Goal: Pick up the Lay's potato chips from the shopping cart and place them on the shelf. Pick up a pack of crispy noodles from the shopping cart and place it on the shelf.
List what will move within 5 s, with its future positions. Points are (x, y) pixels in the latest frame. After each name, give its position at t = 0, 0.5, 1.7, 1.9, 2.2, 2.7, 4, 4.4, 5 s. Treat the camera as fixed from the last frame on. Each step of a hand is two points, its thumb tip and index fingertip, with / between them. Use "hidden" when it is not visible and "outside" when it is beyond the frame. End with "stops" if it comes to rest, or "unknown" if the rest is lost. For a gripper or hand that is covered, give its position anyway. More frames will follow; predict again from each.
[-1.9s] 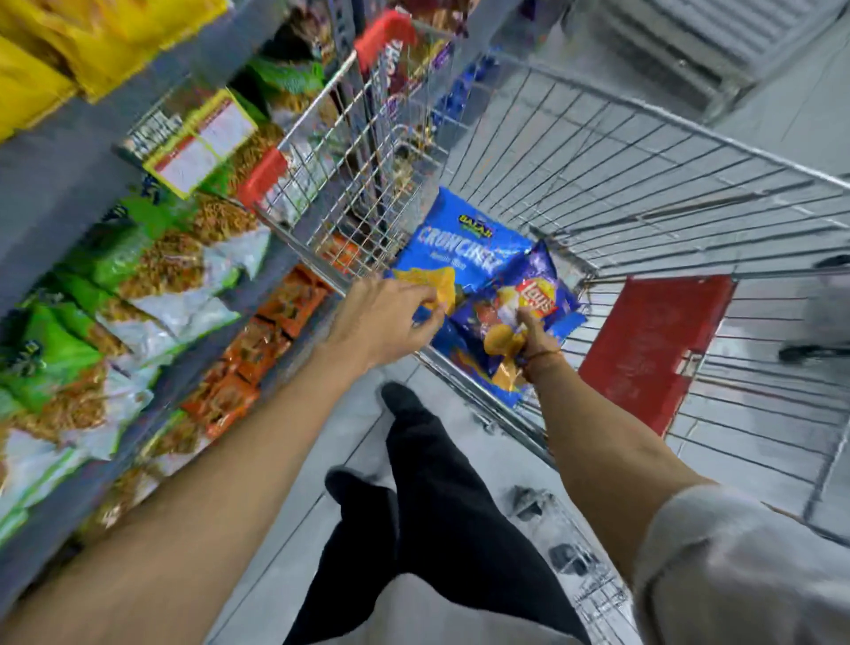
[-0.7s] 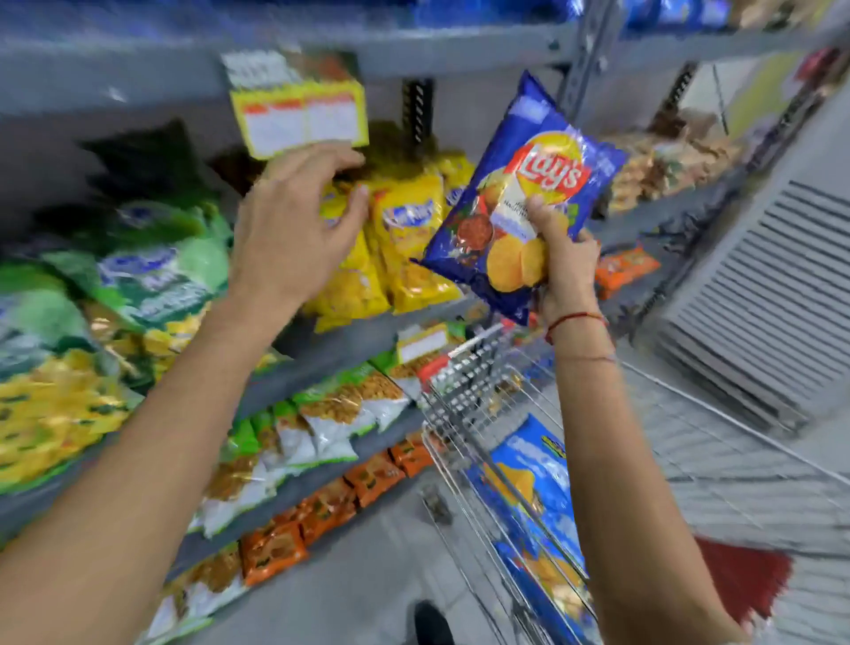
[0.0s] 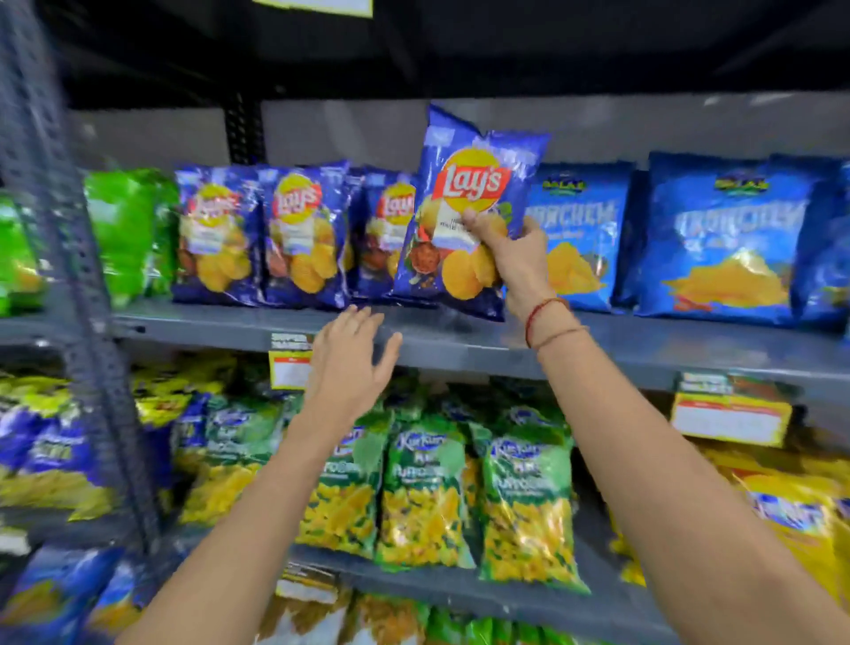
dark blue Lay's chips bag: (465, 215) (418, 251) hidden hidden hidden hidden (424, 255) stops
blue Balaji Crunchem bag: outside outside outside outside outside outside outside (769, 252) (767, 266)
left hand: (399, 333)/(378, 320) (393, 345)/(380, 329) outside outside outside outside outside/(825, 228) (789, 254)/(712, 259) outside/(814, 269)
right hand: (461, 223)/(477, 215) (409, 241)/(431, 242) outside outside outside outside outside (823, 210)/outside outside

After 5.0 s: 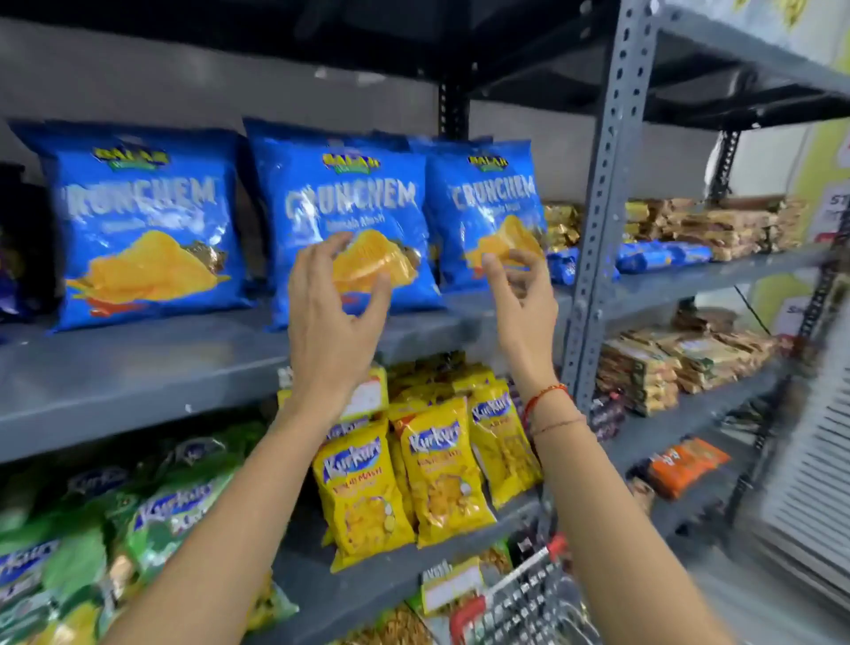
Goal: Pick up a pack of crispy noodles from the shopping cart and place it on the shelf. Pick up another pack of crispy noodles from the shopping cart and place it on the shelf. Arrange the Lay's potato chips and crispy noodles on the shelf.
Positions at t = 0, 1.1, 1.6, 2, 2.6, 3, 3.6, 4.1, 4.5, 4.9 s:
blue Balaji Crunchem bag: hidden outside outside outside (596, 416) (321, 175) (115, 215) (137, 235) (144, 236) (144, 236)
left hand: (381, 272)/(351, 236) outside outside outside (560, 420)/(525, 408) (269, 181)/(236, 187) (67, 189)/(52, 218) (96, 226)/(54, 247) outside outside
right hand: (488, 256)/(502, 256) outside outside outside (619, 415)/(637, 411) (346, 142)/(387, 155) (118, 152)/(189, 172) (136, 185)/(229, 194) outside/(36, 156) outside

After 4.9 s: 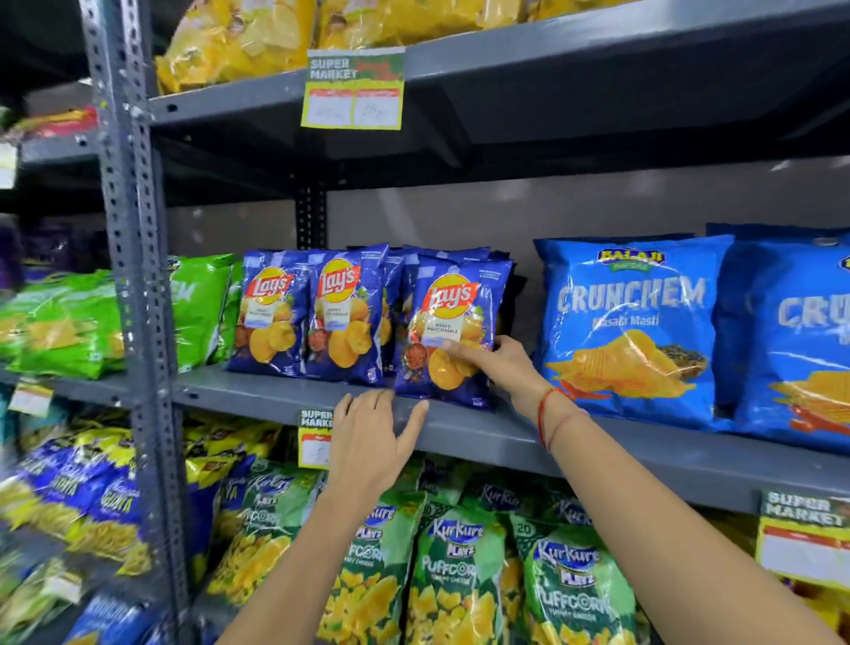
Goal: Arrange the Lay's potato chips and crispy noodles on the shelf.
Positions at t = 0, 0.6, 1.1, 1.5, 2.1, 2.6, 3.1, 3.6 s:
blue Balaji Crunchem bag: (804, 343) (804, 343) (804, 343) (804, 343) (804, 343) (804, 343) outside outside
left hand: (426, 400)/(391, 402) (419, 400)/(394, 416) (511, 349)/(490, 333) (592, 286)/(547, 294) (605, 301)/(540, 279) (844, 316)/(774, 268) (841, 319)/(800, 316) (844, 336)/(760, 318)
right hand: (435, 343)/(460, 344) (422, 352)/(456, 344) (567, 292)/(596, 278) (675, 279)/(701, 292) (660, 285)/(707, 280) outside outside outside

